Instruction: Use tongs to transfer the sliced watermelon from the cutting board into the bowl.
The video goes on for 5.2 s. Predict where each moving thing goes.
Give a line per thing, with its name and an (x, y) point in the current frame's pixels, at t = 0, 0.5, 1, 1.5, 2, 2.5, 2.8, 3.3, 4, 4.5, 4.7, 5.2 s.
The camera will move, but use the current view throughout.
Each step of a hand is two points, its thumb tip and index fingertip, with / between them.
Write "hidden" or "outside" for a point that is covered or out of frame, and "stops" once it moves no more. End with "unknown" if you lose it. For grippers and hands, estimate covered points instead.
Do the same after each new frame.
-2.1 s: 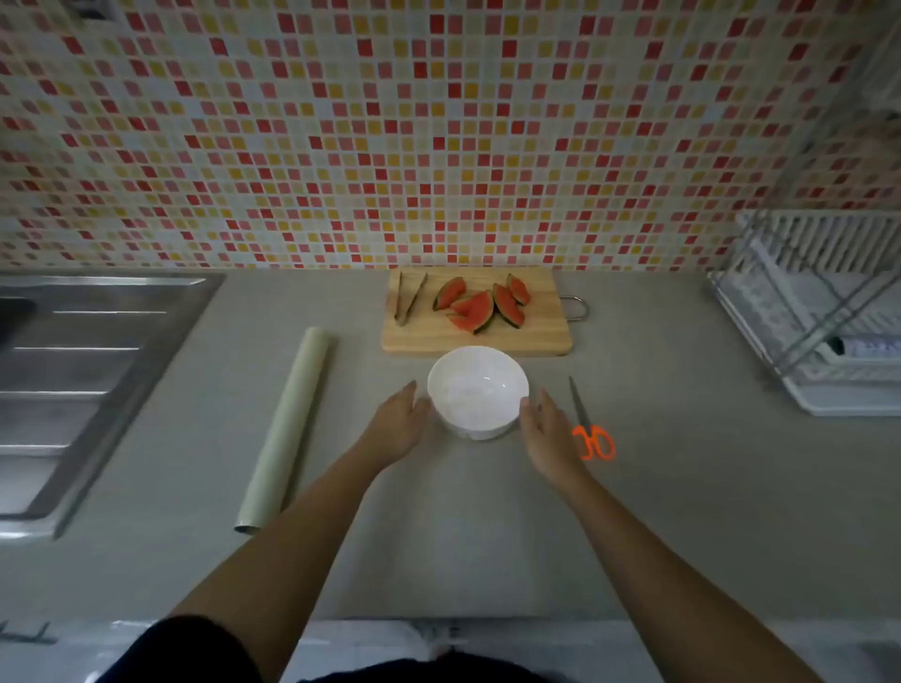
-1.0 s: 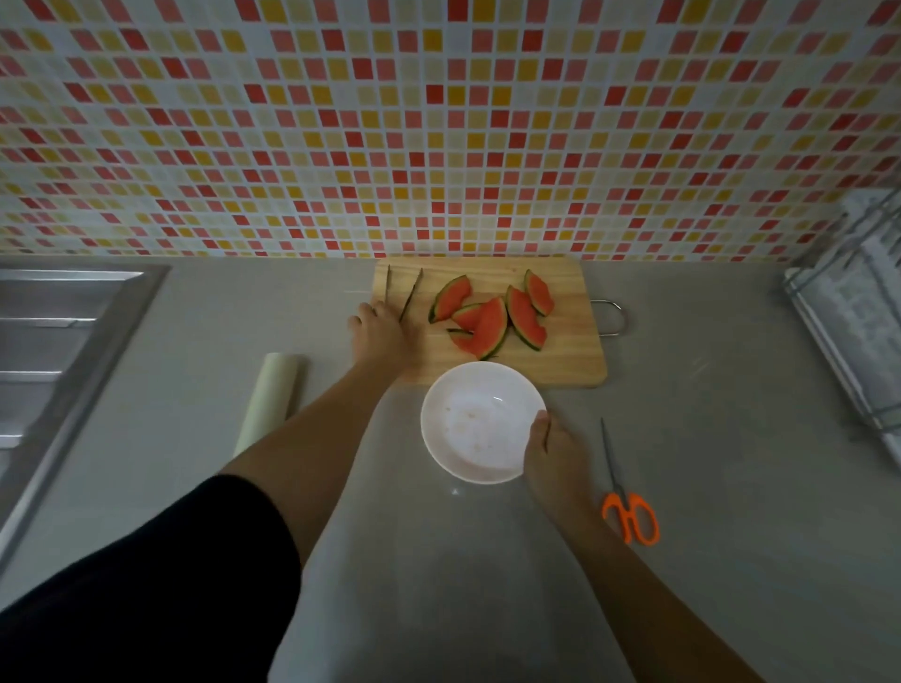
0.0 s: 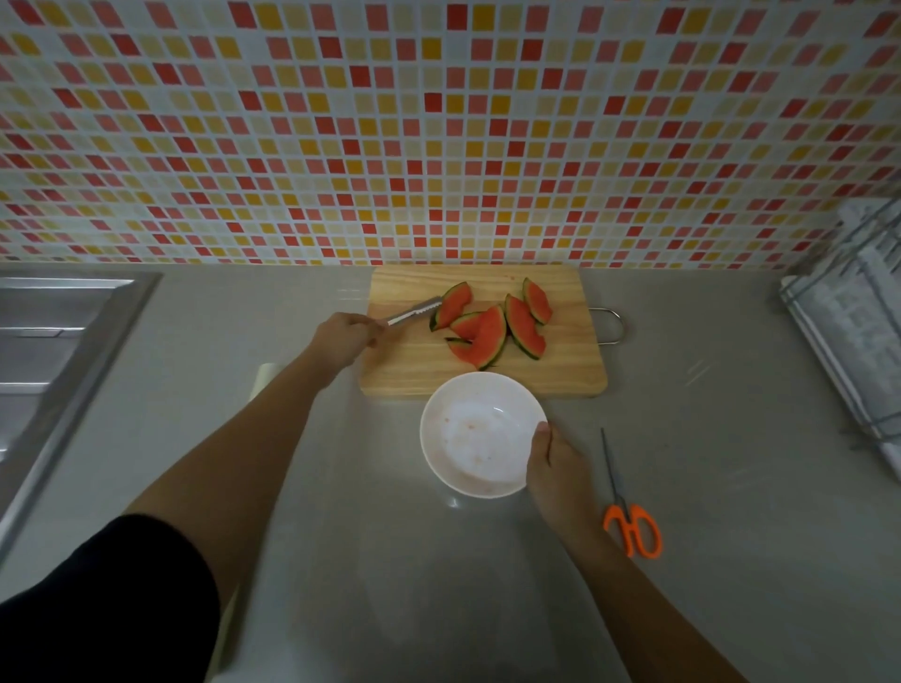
metal tongs: (405, 314) (419, 310) (442, 302) (424, 302) (451, 438) (430, 360) (448, 363) (445, 363) (428, 413) (417, 347) (427, 349) (426, 352)
watermelon slice with dark rind: (450, 306) (452, 304) (459, 297) (446, 300) (472, 443) (465, 457) stops
large watermelon slice: (486, 338) (486, 338) (486, 338) (486, 338) (486, 338) (486, 338) (491, 335) (498, 332) (487, 455) stops
small watermelon slice: (458, 345) (458, 345) (458, 345) (458, 345) (458, 345) (458, 345) (458, 345) (458, 345) (458, 345) (458, 345) (458, 345) (476, 342)
left hand: (386, 323)/(387, 330) (399, 314)/(397, 325) (431, 312)/(425, 322) (403, 310)/(399, 325) (442, 436)/(430, 439) (410, 360)/(401, 373) (429, 366)/(422, 371) (406, 368)/(409, 379) (402, 385)/(392, 393) (402, 351)/(409, 334) (414, 352)/(422, 331) (408, 355)/(415, 357)

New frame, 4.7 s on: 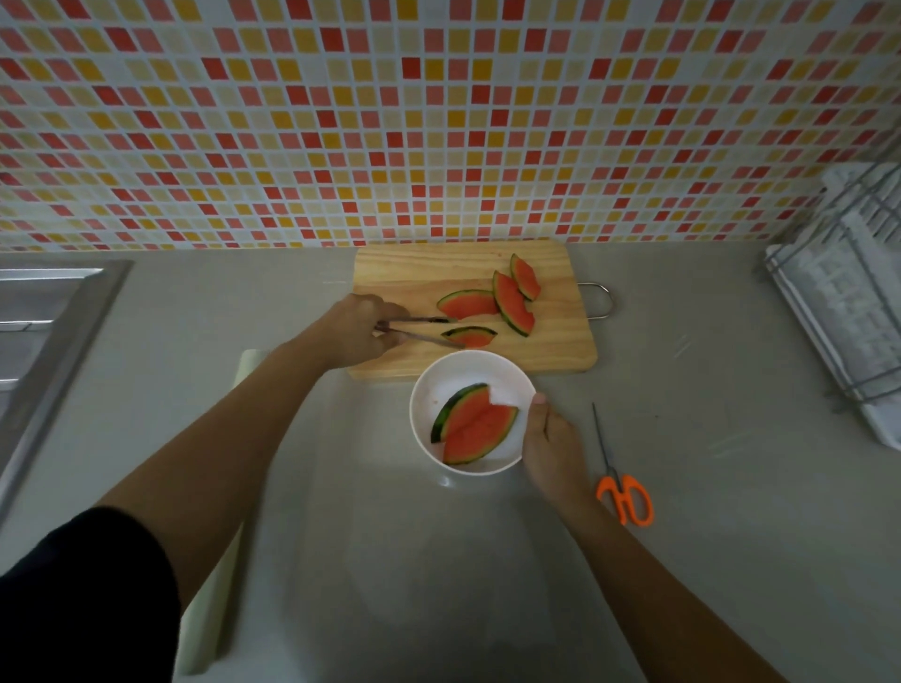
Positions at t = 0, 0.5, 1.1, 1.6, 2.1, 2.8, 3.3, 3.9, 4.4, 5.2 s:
metal tongs: (415, 330) (414, 333) (427, 408) (411, 311) (433, 303) (401, 308) (410, 411) (417, 346) (428, 321) (442, 288)
small watermelon slice: (470, 337) (465, 322) (476, 406) stops
medium watermelon slice: (466, 303) (466, 303) (466, 303) (466, 303) (467, 302) (429, 288) (461, 389) (445, 405) stops
long watermelon slice: (512, 304) (512, 304) (512, 304) (512, 304) (512, 304) (512, 304) (512, 304) (512, 304) (483, 287) (460, 283)
left hand: (402, 333)/(409, 311) (396, 336)/(403, 337) (405, 425)/(410, 399) (398, 319)/(398, 307) (416, 307)/(422, 291) (387, 320)/(380, 298) (398, 428)/(401, 404) (404, 350)/(391, 369) (463, 313)/(455, 308) (439, 296)/(427, 308)

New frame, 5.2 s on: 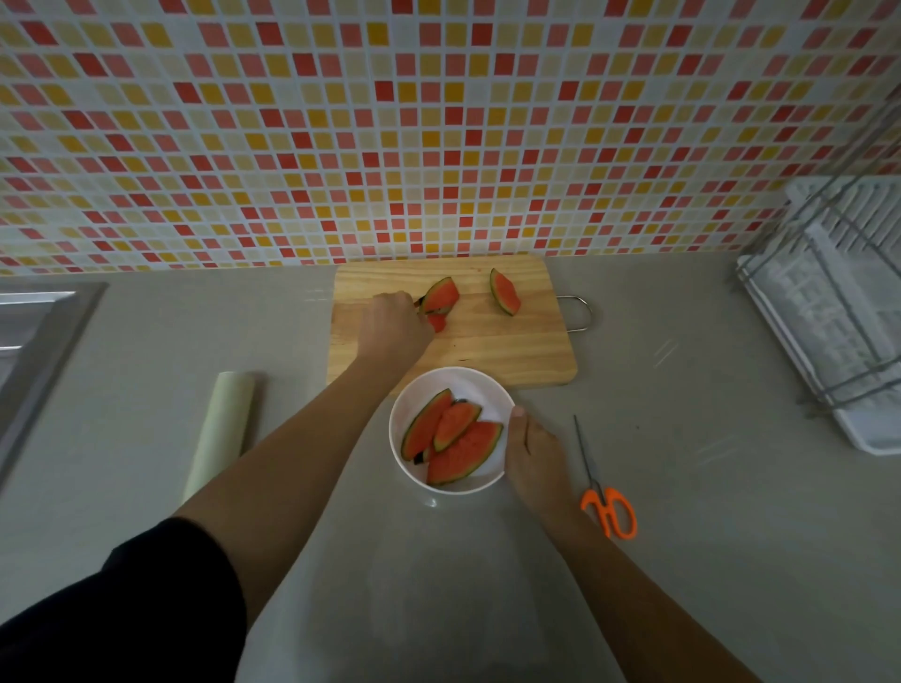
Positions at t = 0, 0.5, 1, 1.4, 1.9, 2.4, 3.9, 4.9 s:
metal tongs: (421, 306) (413, 309) (424, 457) (453, 298) (473, 306) (462, 297) (439, 313) (365, 313)
long watermelon slice: (438, 301) (429, 306) (463, 440) (466, 460) stops
short watermelon slice: (504, 292) (504, 292) (504, 292) (504, 292) (493, 288) (494, 293) (476, 306) (452, 432)
left hand: (419, 313)/(407, 326) (396, 315)/(392, 333) (415, 466)/(419, 433) (444, 306)/(439, 300) (452, 310)/(455, 307) (454, 309)/(452, 291) (407, 330)/(415, 332) (374, 324)/(357, 330)
right hand: (517, 410)/(508, 451) (517, 409)/(505, 450) (524, 408)/(498, 436) (519, 411)/(498, 442) (517, 411)/(506, 447) (517, 411)/(503, 444) (519, 408)/(499, 439) (513, 409)/(506, 445)

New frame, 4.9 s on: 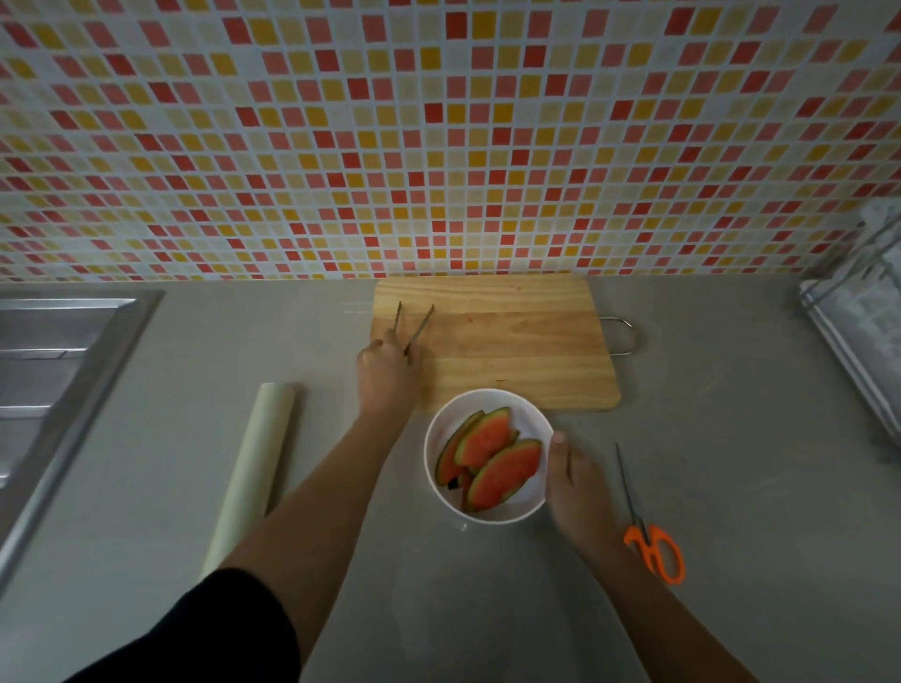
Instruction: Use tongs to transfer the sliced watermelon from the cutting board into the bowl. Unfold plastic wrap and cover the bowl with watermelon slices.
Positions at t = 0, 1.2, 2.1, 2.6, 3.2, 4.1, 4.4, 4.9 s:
white bowl: (490, 456) (489, 555) (487, 577) (542, 674) stops
metal tongs: (405, 332) (415, 350) stops
roll of plastic wrap: (245, 500) (245, 500) (256, 493) (407, 414) (466, 403) (458, 378) (464, 382) (482, 413)
left hand: (413, 341)/(394, 346) (424, 487)/(425, 515) (254, 481)/(231, 467) (396, 400)/(372, 383) (457, 487)/(467, 466) (466, 493)/(475, 462) (470, 494)/(483, 466) (491, 495)/(512, 492)
right hand: (552, 436)/(543, 473) (565, 501)/(539, 540) (568, 516)/(543, 550) (511, 570)/(501, 535) (461, 659)/(472, 552) (522, 599)/(519, 605) (537, 589)/(528, 608) (525, 626)/(520, 646)

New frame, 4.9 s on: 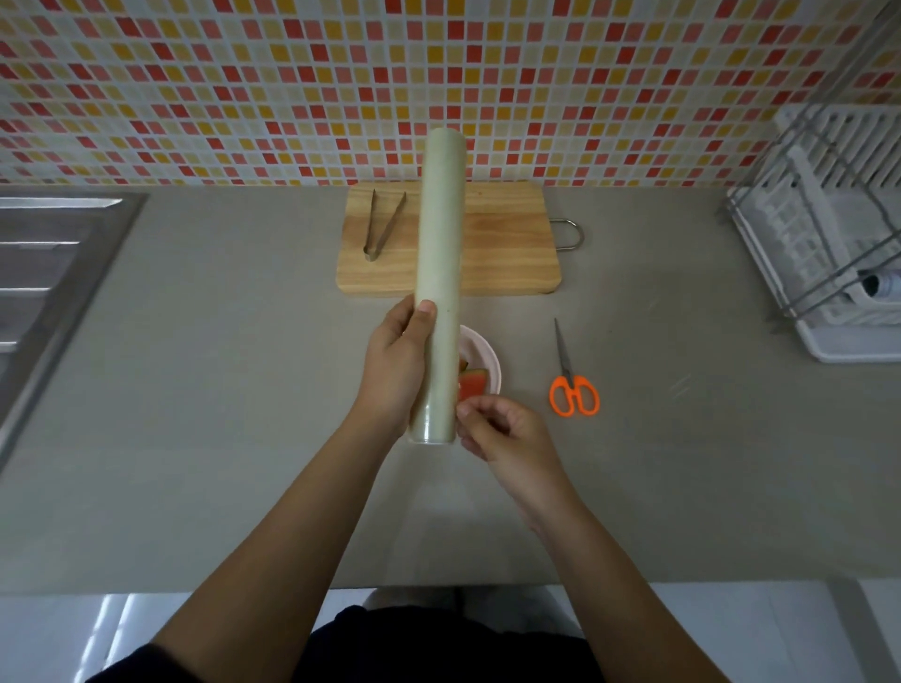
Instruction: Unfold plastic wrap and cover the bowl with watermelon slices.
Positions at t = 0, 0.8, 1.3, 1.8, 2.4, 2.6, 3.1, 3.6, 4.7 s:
roll of plastic wrap: (439, 289) (444, 282) (430, 306) (441, 320) (462, 351) (469, 366) (468, 382) (474, 394) (475, 402)
left hand: (429, 302)/(449, 309) (426, 296)/(450, 322) (413, 314)/(443, 308) (424, 326)/(451, 318) (443, 354)/(464, 347) (453, 367)/(468, 355) (451, 382)/(456, 366) (455, 392)/(461, 371) (454, 399)/(464, 383)
right hand: (457, 407)/(450, 415) (478, 400)/(476, 404) (514, 377)/(506, 373) (465, 364)/(460, 372) (483, 339)/(486, 336) (508, 370)/(507, 366) (502, 335)/(500, 331) (499, 299)/(502, 300) (505, 299)/(512, 298)

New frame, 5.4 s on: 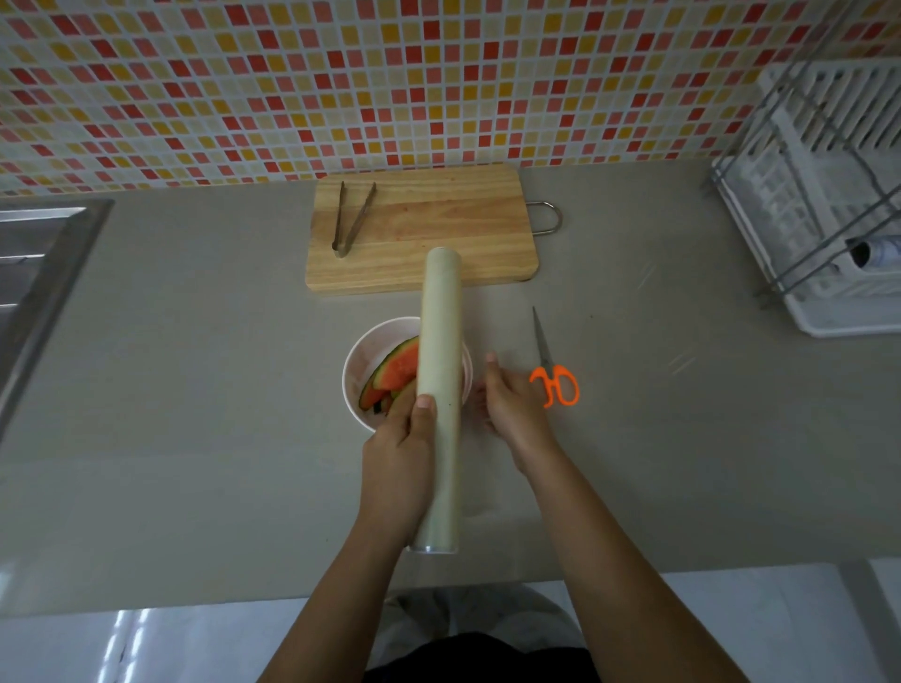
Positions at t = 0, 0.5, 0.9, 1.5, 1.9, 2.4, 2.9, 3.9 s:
roll of plastic wrap: (439, 397) (437, 394) (431, 393) (433, 392) (416, 389) (438, 364) (436, 371) (426, 376)
left hand: (416, 396)/(422, 373) (457, 402)/(427, 380) (442, 407)/(411, 387) (442, 409)/(412, 383) (402, 400)/(401, 381) (428, 371)/(414, 349) (427, 377)/(410, 353) (417, 386)/(397, 363)
right hand: (484, 351)/(474, 395) (478, 363)/(472, 390) (496, 367)/(463, 398) (475, 423)/(460, 457) (478, 421)/(466, 451) (491, 406)/(462, 432) (471, 326)/(455, 348) (483, 325)/(466, 326)

